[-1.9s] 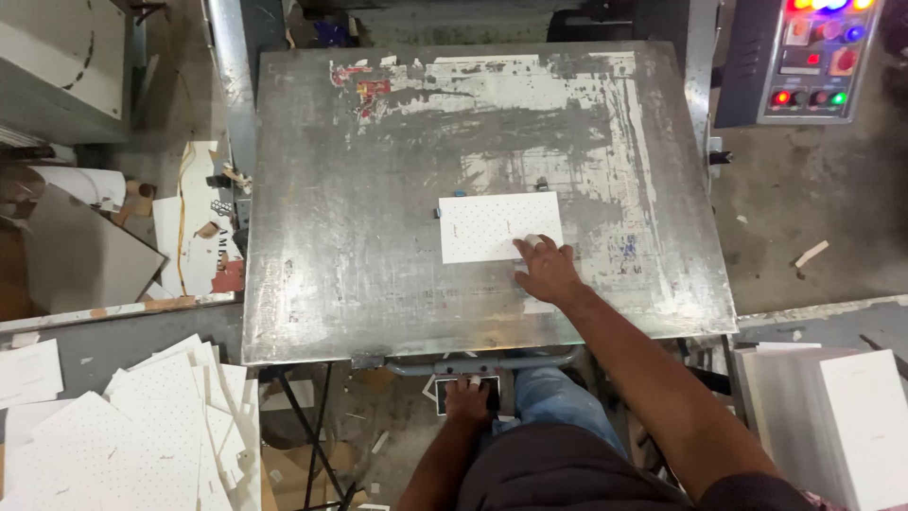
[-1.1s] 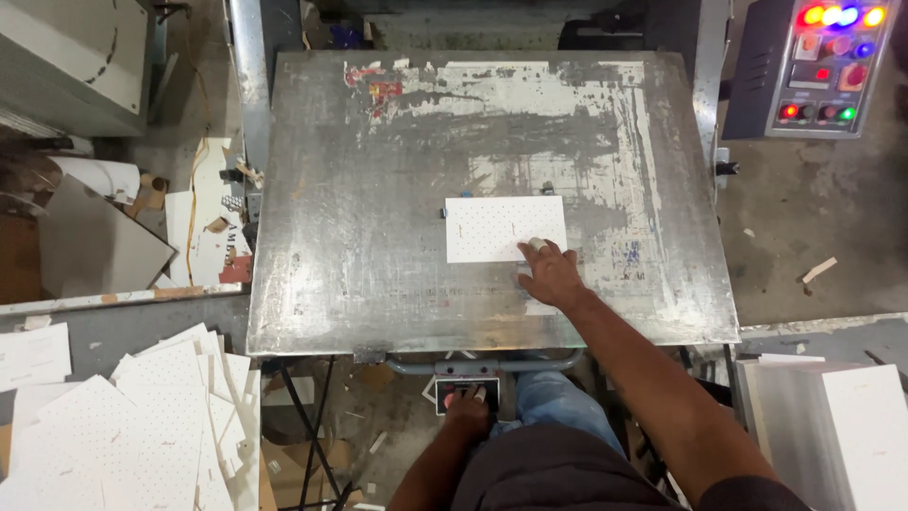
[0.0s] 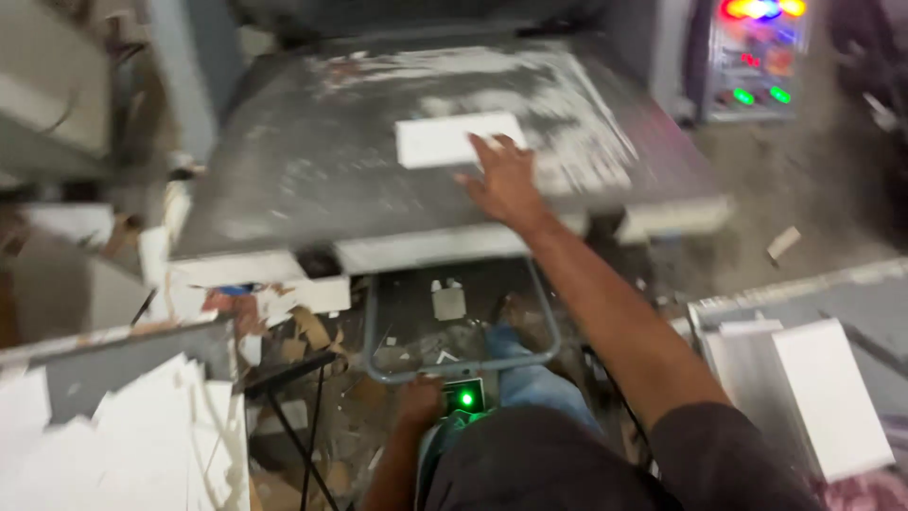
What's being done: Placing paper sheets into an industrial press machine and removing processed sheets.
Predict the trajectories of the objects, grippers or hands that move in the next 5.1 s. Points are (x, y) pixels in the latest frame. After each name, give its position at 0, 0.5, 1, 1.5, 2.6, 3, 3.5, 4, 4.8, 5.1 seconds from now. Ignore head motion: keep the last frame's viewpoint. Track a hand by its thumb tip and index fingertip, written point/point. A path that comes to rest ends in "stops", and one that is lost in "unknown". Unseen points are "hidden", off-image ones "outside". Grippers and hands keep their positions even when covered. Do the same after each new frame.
white dotted paper sheet: (458, 139) hidden hidden hidden (356, 362) (107, 498) (154, 494) stops
white dotted paper sheet: (831, 397) (831, 397) (838, 378) (856, 254) (456, 251) (443, 239) (450, 173) hidden hidden hidden
left hand: (443, 396)/(442, 378) (395, 448)/(393, 431) (402, 418)/(400, 401) (424, 292)/(433, 269) (345, 405)/(349, 361) outside (215, 494)/(160, 499) (368, 456)/(361, 437) (375, 379)/(371, 361) (416, 301)/(418, 277)
right hand: (459, 180)/(472, 137) (707, 308)/(729, 277) (793, 424)/(834, 394) (856, 322)/(857, 298) (479, 273)/(463, 257) (451, 278)/(444, 242) (445, 182)/(452, 141) (642, 282)/(659, 257) (845, 382)/(866, 406) (829, 396)/(833, 404)

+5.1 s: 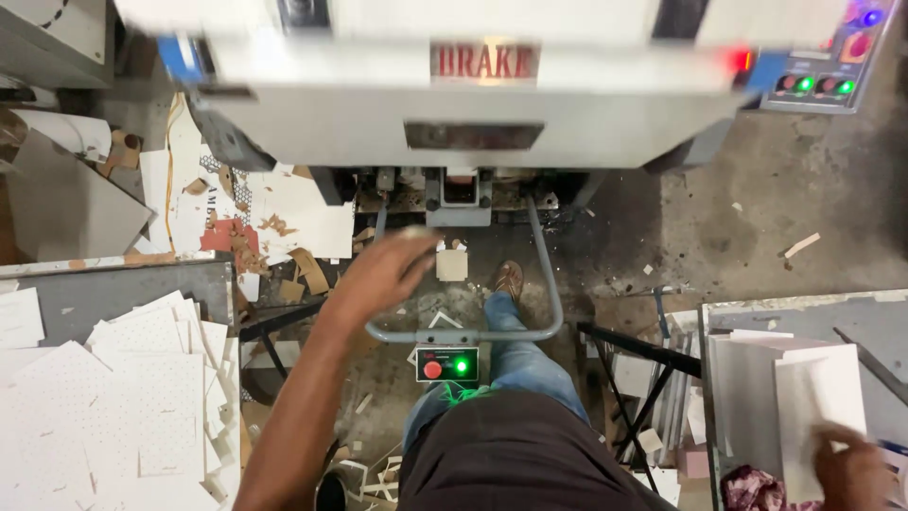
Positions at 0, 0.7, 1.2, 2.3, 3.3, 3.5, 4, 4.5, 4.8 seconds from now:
white dotted paper sheet: hidden (437, 236) (416, 306) (131, 390) (145, 395) stops
white dotted paper sheet: (820, 414) (502, 210) (471, 203) hidden hidden hidden (499, 179) (455, 292) (413, 311)
white dotted paper sheet: hidden (802, 411) (802, 411) (802, 411) (828, 420) (826, 397) (643, 190) (478, 196) (474, 198)
left hand: (432, 262)/(438, 239) (493, 303)/(475, 245) (417, 337)/(433, 314) (214, 414)/(173, 398) (357, 346)/(359, 329) (378, 295)/(387, 274) (514, 233)/(500, 187) (441, 331)/(458, 305) (390, 338)/(415, 314)
right hand: (822, 431)/(823, 439) (505, 240)/(488, 212) (474, 235)/(455, 214) (478, 95)/(484, 60) (778, 422)/(783, 424) (838, 421)/(833, 428) (640, 213)/(631, 196) (476, 235)/(462, 217) (468, 239)/(460, 214)

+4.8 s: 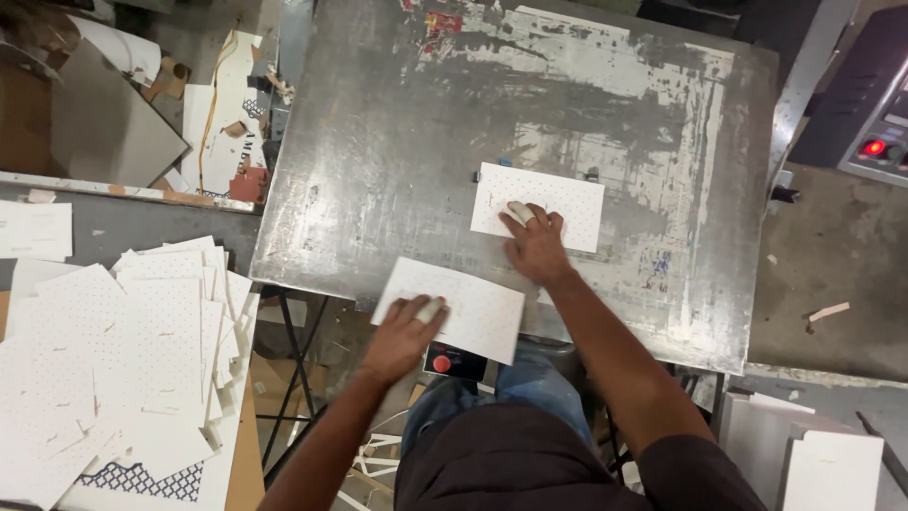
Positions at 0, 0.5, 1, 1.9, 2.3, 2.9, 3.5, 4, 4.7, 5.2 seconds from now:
white dotted paper sheet: (450, 309) (160, 336) (180, 349) (185, 362) (185, 362) (185, 362) (185, 362) (185, 362) hidden hidden
white dotted paper sheet: (538, 207) (542, 196) hidden hidden hidden (509, 217) (482, 313) (230, 266) (195, 347) (200, 350)
white dotted paper sheet: (836, 474) (836, 474) (836, 474) (834, 489) outside (600, 202) (536, 203) (538, 199) hidden hidden
left hand: (414, 328)/(444, 308) (193, 372)/(169, 349) (237, 376)/(191, 363) (374, 313)/(375, 288) (484, 224)/(501, 208) (541, 284)/(527, 231) (456, 333)/(475, 312) (199, 306)/(200, 288) (218, 372)/(178, 359) (372, 371)/(374, 351)
right hand: (507, 242)/(504, 215) (495, 214)/(512, 178) (534, 178)/(536, 152) (833, 495)/(843, 494) outside (564, 228)/(556, 200) (501, 237)/(496, 208) (487, 211)/(502, 177) (570, 190)/(575, 165) (753, 467)/(846, 486)

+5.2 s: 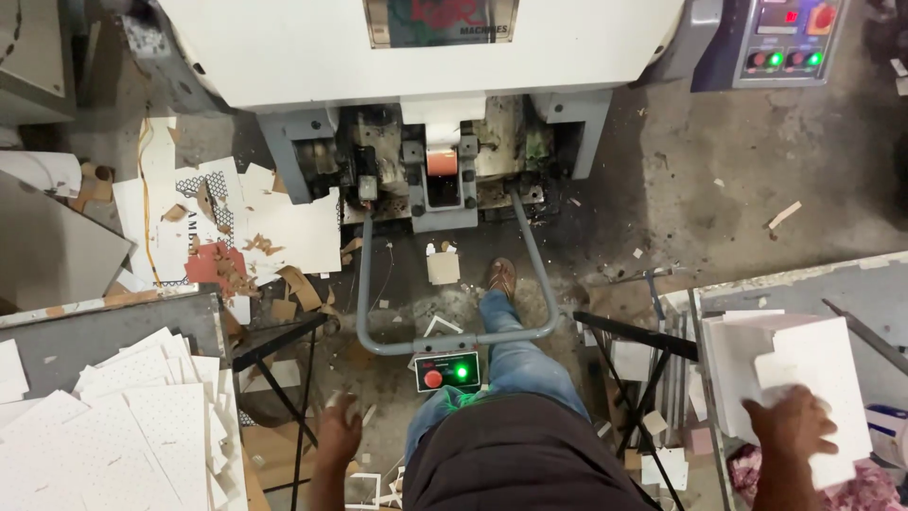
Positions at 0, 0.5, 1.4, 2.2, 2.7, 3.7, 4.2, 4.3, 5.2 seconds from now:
white dotted paper sheet: hidden hidden (459, 243) (300, 345) (166, 427) (164, 448) stops
white dotted paper sheet: (813, 390) (815, 393) (544, 206) (445, 217) (444, 109) hidden hidden hidden (420, 309)
white dotted paper sheet: hidden hidden (785, 392) (785, 392) (785, 392) (817, 376) (824, 366) (872, 311) (431, 207)
left hand: (353, 413)/(350, 393) (362, 363)/(362, 339) (488, 286)/(464, 240) (287, 374)/(296, 339) (219, 447)/(174, 437) (292, 383)/(276, 363) (351, 306)/(355, 285) (374, 260)/(385, 241) (416, 341)/(426, 317)
right hand: (737, 396)/(823, 388) (777, 400)/(793, 409) (551, 223)/(549, 207) (452, 250)/(440, 225) (420, 131)/(431, 86) (754, 386)/(793, 376) (870, 385)/(874, 383) (876, 355)/(875, 349) (455, 238)/(439, 222)

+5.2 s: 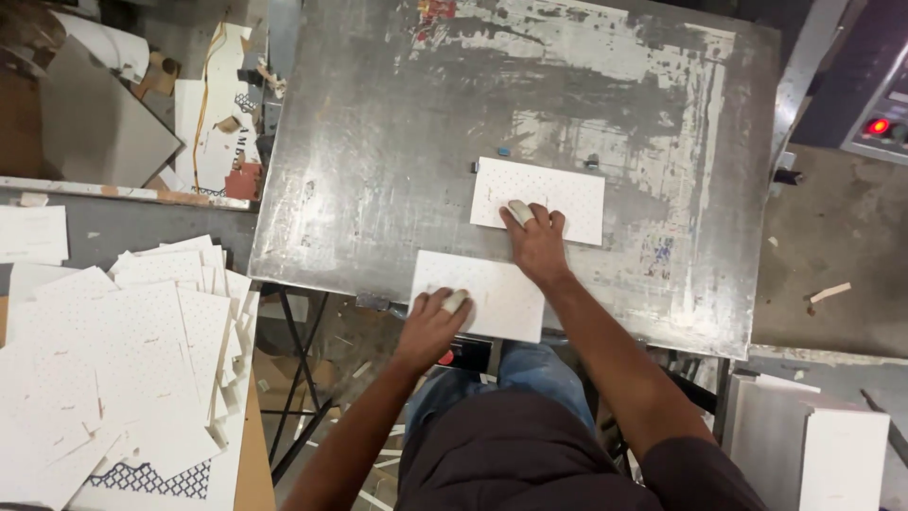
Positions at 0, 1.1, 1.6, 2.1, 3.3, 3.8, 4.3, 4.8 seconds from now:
white dotted paper sheet: (477, 295) (186, 344) (193, 352) (193, 352) (193, 352) (193, 352) hidden hidden
white dotted paper sheet: (538, 202) (570, 84) hidden hidden (544, 216) (468, 305) (213, 277) (197, 347)
white dotted paper sheet: (846, 463) (846, 463) (846, 463) (839, 458) (685, 217) (537, 202) (540, 193) (615, 7)
left hand: (450, 322)/(466, 302) (226, 379)/(185, 362) (269, 358)/(247, 338) (364, 335)/(363, 314) (547, 267)/(537, 213) (439, 327)/(464, 302) (192, 324)/(197, 307) (240, 369)/(186, 350)
right hand: (516, 231)/(505, 211) (517, 98)/(535, 56) (662, 280)/(668, 265) (775, 457)/(798, 453) (678, 256)/(672, 242) (527, 235)/(514, 216) (508, 230)/(518, 187) (544, 96)/(559, 50)

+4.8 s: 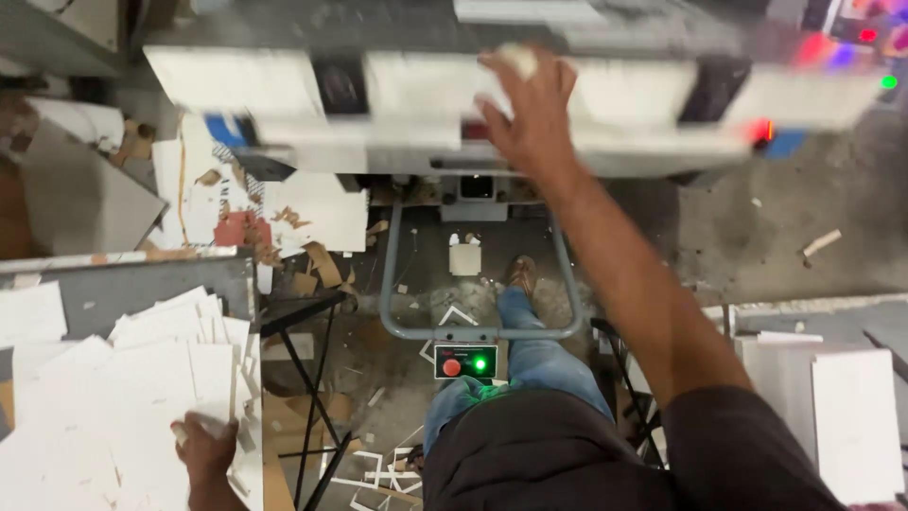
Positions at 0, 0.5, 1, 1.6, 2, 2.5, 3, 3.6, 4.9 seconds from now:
white dotted paper sheet: (528, 11) (528, 11) (528, 11) (528, 11) (510, 209) (467, 307) (333, 310) (186, 400) (195, 407)
white dotted paper sheet: (856, 426) (856, 426) (844, 416) outside (640, 207) (491, 214) (489, 207) hidden hidden
left hand: (240, 416)/(184, 407) (246, 398)/(223, 389) (347, 365)/(340, 341) (477, 233)/(490, 210) (521, 274)/(501, 224) (448, 338)/(460, 315) (319, 346)/(307, 321) (240, 427)/(198, 416) (384, 285)/(388, 262)
right hand: (479, 104)/(484, 59) (736, 358)/(808, 340) (765, 438)/(826, 426) outside/(906, 401) (666, 235)/(656, 221) (517, 242)/(501, 224) (498, 237)/(500, 196) (513, 74)/(526, 22) (860, 442)/(859, 438)

